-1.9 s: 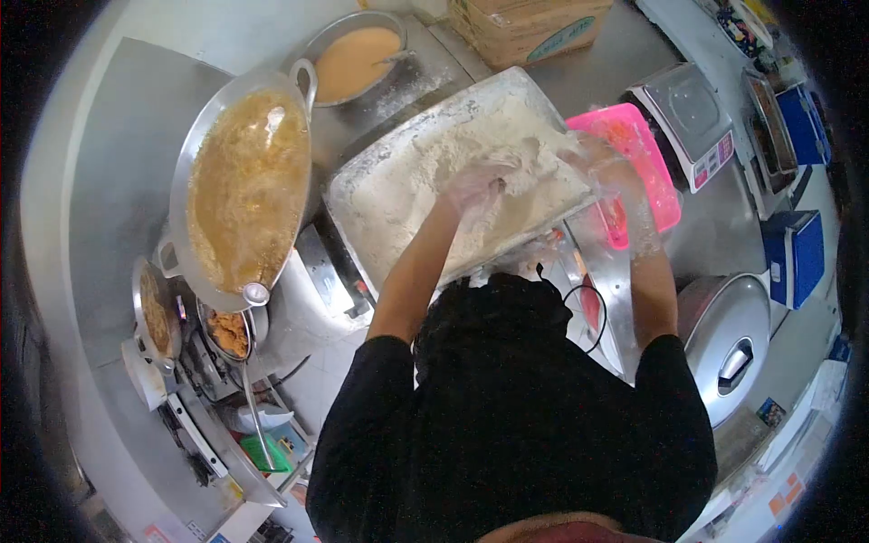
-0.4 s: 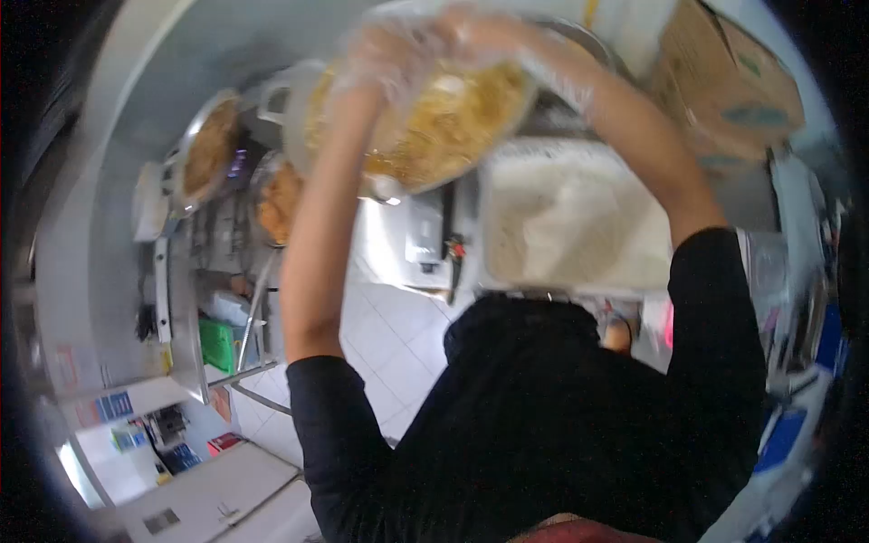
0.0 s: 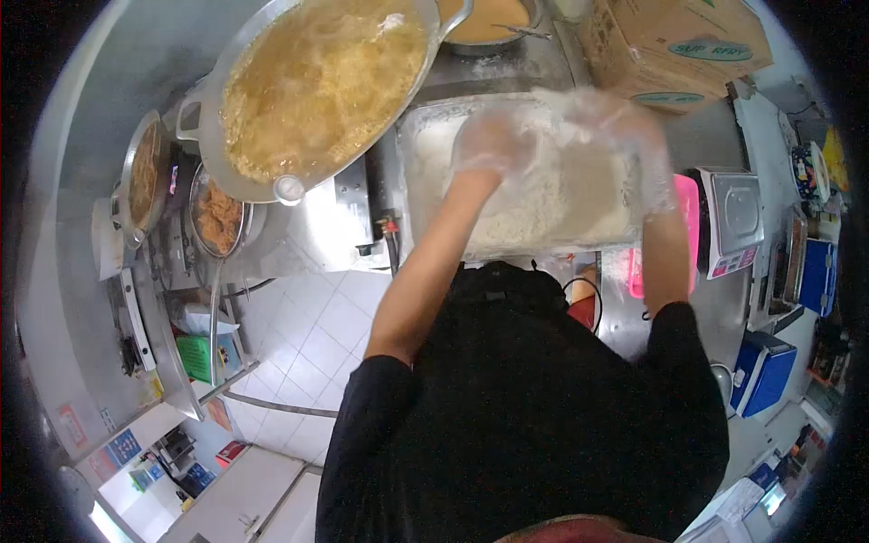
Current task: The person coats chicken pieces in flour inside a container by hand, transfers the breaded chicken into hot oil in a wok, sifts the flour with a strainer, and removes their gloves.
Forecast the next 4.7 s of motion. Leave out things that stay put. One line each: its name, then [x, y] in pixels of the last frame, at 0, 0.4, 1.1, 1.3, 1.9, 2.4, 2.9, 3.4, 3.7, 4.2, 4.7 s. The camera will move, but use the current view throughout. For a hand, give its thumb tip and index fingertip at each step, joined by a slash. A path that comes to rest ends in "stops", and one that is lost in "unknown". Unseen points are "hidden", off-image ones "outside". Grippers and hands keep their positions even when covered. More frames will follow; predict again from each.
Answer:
handful of floured chicken pieces: hidden [484, 147] [461, 163] [466, 162] [483, 160] [498, 158] [485, 188] [484, 176] [484, 170] [483, 159] [498, 139]
left hand: [531, 133]/[511, 115] [506, 163]/[495, 161] [469, 174]/[467, 158] [478, 211]/[480, 200] [477, 174]/[474, 170] [481, 154]/[487, 155] [515, 191]/[510, 185] [556, 219]/[543, 205] [472, 172]/[467, 162] [493, 183]/[491, 180] [503, 155]/[483, 134]
right hand: [579, 136]/[571, 129] [504, 146]/[500, 133] [563, 146]/[547, 143] [563, 193]/[557, 197] [524, 152]/[524, 144] [540, 163]/[536, 142] [542, 190]/[529, 173] [555, 150]/[533, 154] [538, 164]/[522, 148] [531, 190]/[533, 179] [576, 160]/[578, 141]

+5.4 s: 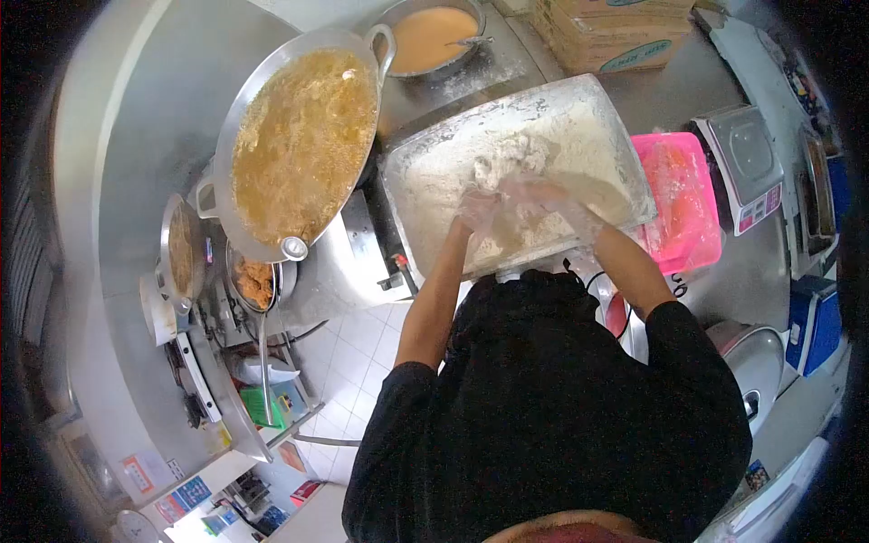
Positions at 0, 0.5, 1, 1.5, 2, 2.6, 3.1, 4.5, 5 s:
handful of floured chicken pieces: [489, 170] [510, 143] [483, 163] [442, 107] [255, 130] hidden hidden hidden hidden
handful of floured chicken pieces: [527, 153] [538, 142] [538, 153] [500, 43] [274, 111] hidden hidden hidden hidden
left hand: [499, 194]/[489, 197] [532, 151]/[503, 142] [481, 179]/[495, 174] [411, 86]/[426, 82] [253, 144]/[251, 136] [208, 159]/[210, 161] [566, 370]/[568, 341] [530, 276]/[529, 276] [536, 297]/[533, 293]
right hand: [515, 197]/[505, 191] [547, 165]/[545, 160] [532, 156]/[529, 141] [499, 36]/[487, 2] [259, 112]/[248, 103] [347, 63]/[358, 44] [580, 296]/[581, 277] [558, 255]/[562, 244] [566, 260]/[575, 251]

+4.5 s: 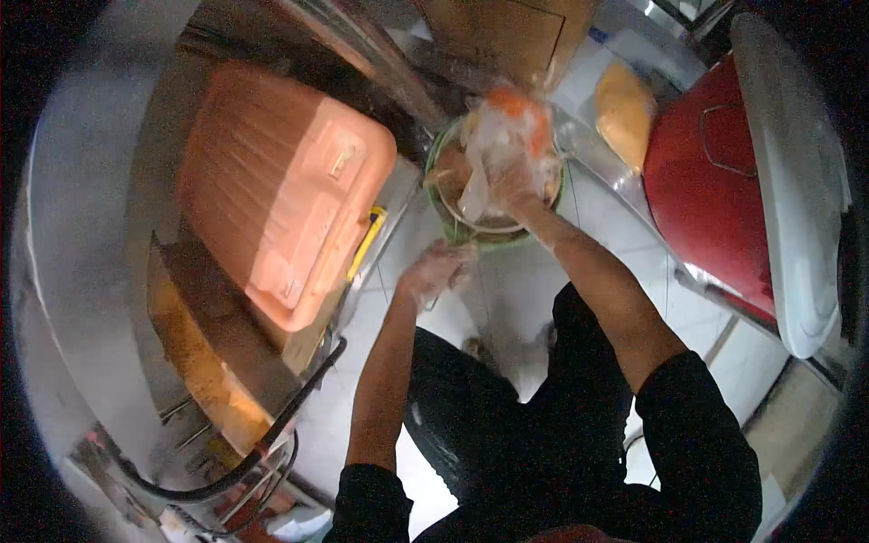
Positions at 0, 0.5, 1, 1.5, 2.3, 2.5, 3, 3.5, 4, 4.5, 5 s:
round metal mesh strainer: [486, 183] [463, 157] [448, 151] [441, 140] [484, 161] hidden hidden hidden hidden hidden hidden
clear plastic bag of scraps: [500, 152] [498, 154] [500, 176] [505, 189] [478, 192] [467, 193] [417, 199] stops
left hand: [461, 256]/[463, 255] [477, 307]/[465, 300] [454, 300]/[448, 303] [447, 290]/[455, 294] [494, 401]/[476, 392] unknown
right hand: [489, 177]/[481, 152] [496, 162]/[500, 128] [513, 172]/[510, 151] [514, 209]/[512, 186] [621, 199]/[638, 160] [769, 224]/[795, 171] unknown

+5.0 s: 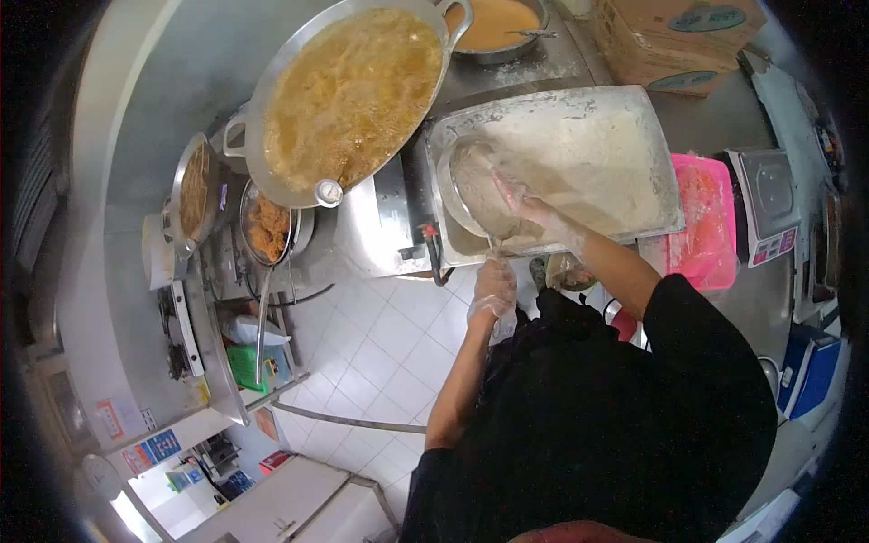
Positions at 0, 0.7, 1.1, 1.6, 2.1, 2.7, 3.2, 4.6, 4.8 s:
round metal mesh strainer: [477, 187] [484, 185] [481, 188] [499, 189] [564, 178] [572, 176] [578, 176] [509, 193] [523, 197]
left hand: [507, 277]/[505, 273] [505, 278]/[501, 275] [511, 280]/[509, 277] [493, 266]/[497, 264] [531, 262]/[537, 254] [523, 248]/[530, 239] [523, 239]/[525, 235] [499, 251]/[484, 256] [511, 250]/[499, 261]
right hand: [506, 177]/[491, 162] [545, 166]/[541, 151] [516, 185]/[509, 200] [535, 165]/[534, 157] [614, 166]/[609, 158] [618, 180]/[616, 168] [620, 181]/[620, 166] [544, 158]/[541, 137] [557, 170]/[560, 146]

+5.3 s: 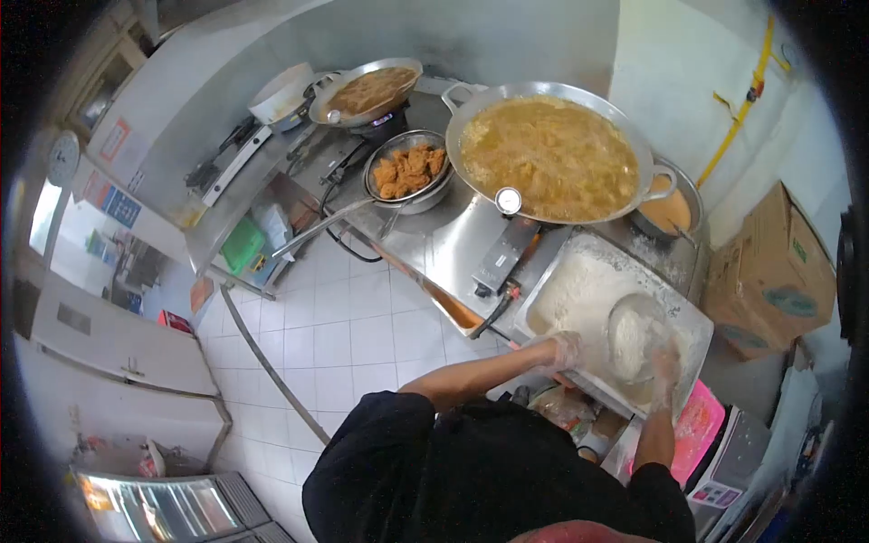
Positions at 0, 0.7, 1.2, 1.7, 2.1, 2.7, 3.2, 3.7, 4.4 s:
round metal mesh strainer: [637, 339] [641, 345] [631, 344] [621, 336] [620, 338] [656, 355] [644, 344] [598, 359] [555, 425]
left hand: [576, 370]/[575, 364] [585, 372]/[581, 367] [572, 369]/[576, 368] [551, 371]/[558, 367] [565, 357]/[564, 356] [572, 356]/[575, 355] [569, 344]/[561, 339] [532, 376]/[522, 371] [521, 435]/[516, 432]
right hand: [650, 351]/[664, 337] [660, 351]/[669, 336] [663, 350]/[669, 337] [654, 339]/[657, 338] [653, 349]/[658, 345] [662, 362]/[671, 355] [656, 355]/[664, 347] [661, 413]/[672, 405] [507, 491]/[507, 488]

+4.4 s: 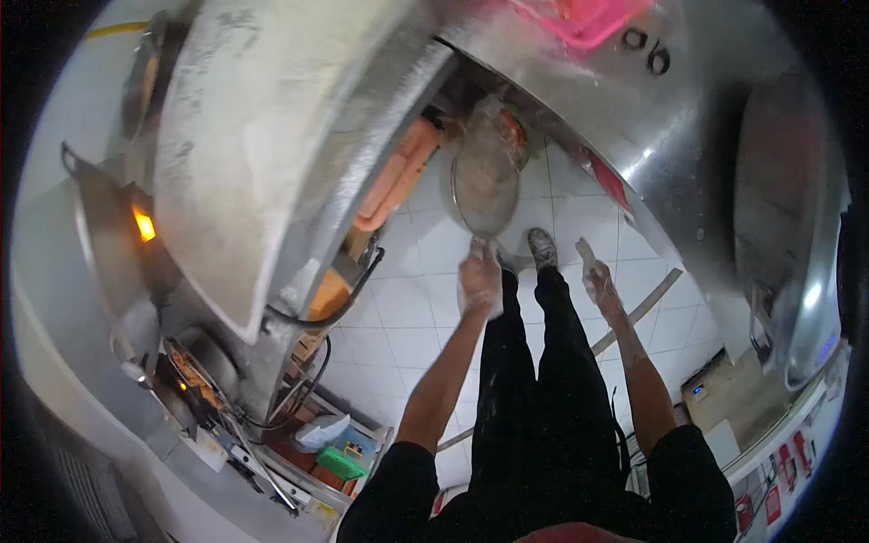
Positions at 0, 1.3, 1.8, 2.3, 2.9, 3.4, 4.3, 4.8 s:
round metal mesh strainer: [483, 179] [479, 78] hidden hidden hidden hidden hidden hidden
left hand: [492, 248]/[488, 248] [484, 133]/[461, 111] [526, 101]/[502, 74] [556, 179]/[535, 153] [525, 281]/[507, 268] [494, 338]/[487, 310] [487, 408]/[462, 392] [465, 351]/[457, 343]
right hand: [596, 270]/[592, 260] [599, 279]/[594, 275] [594, 281]/[590, 278] [579, 229]/[568, 225] [521, 268]/[516, 269] [495, 292]/[491, 291] [441, 298]/[435, 305] [482, 412]/[473, 381]

